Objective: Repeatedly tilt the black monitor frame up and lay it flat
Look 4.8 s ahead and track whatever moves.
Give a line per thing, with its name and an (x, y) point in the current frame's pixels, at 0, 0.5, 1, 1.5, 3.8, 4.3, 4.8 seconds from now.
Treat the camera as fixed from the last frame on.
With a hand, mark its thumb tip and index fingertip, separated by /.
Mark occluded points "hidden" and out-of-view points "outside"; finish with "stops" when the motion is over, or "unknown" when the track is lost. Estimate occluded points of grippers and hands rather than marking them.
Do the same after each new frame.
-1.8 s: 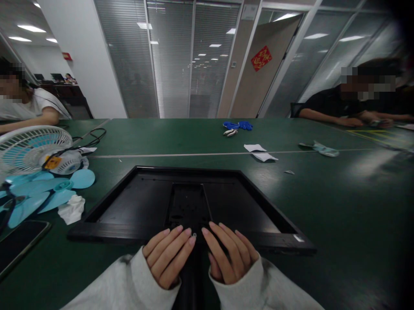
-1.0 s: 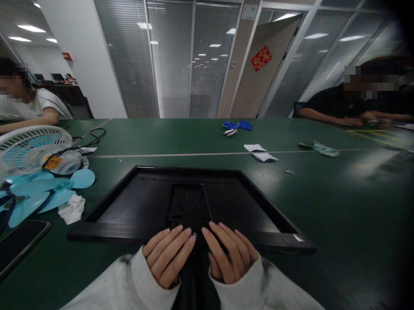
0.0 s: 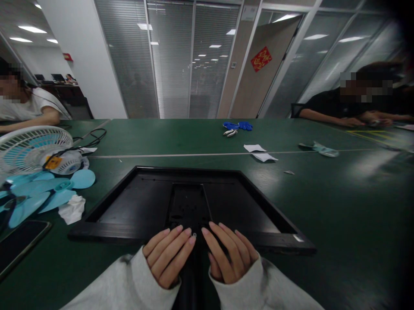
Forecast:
black monitor bezel frame: (195, 236) (196, 235) (194, 236) (200, 235) hidden hidden (351, 204)
black monitor back cover with stand: (189, 201) (189, 202) (189, 202) (190, 198) hidden (301, 190) (290, 184)
right hand: (218, 250)/(203, 231) (222, 254)/(199, 237) (219, 247)/(211, 225) (224, 243)/(215, 220) unknown

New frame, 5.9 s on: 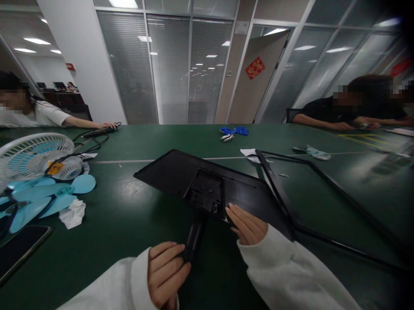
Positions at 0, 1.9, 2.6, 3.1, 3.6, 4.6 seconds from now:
black monitor bezel frame: (279, 194) hidden (183, 203) (184, 210) (189, 207) (187, 223)
black monitor back cover with stand: (206, 191) (176, 209) (169, 218) (168, 221) (171, 216) (170, 209)
left hand: (180, 286)/(192, 267) (192, 306)/(197, 289) outside/(188, 295) outside/(191, 299) (186, 307)/(193, 294) (184, 305)/(191, 292)

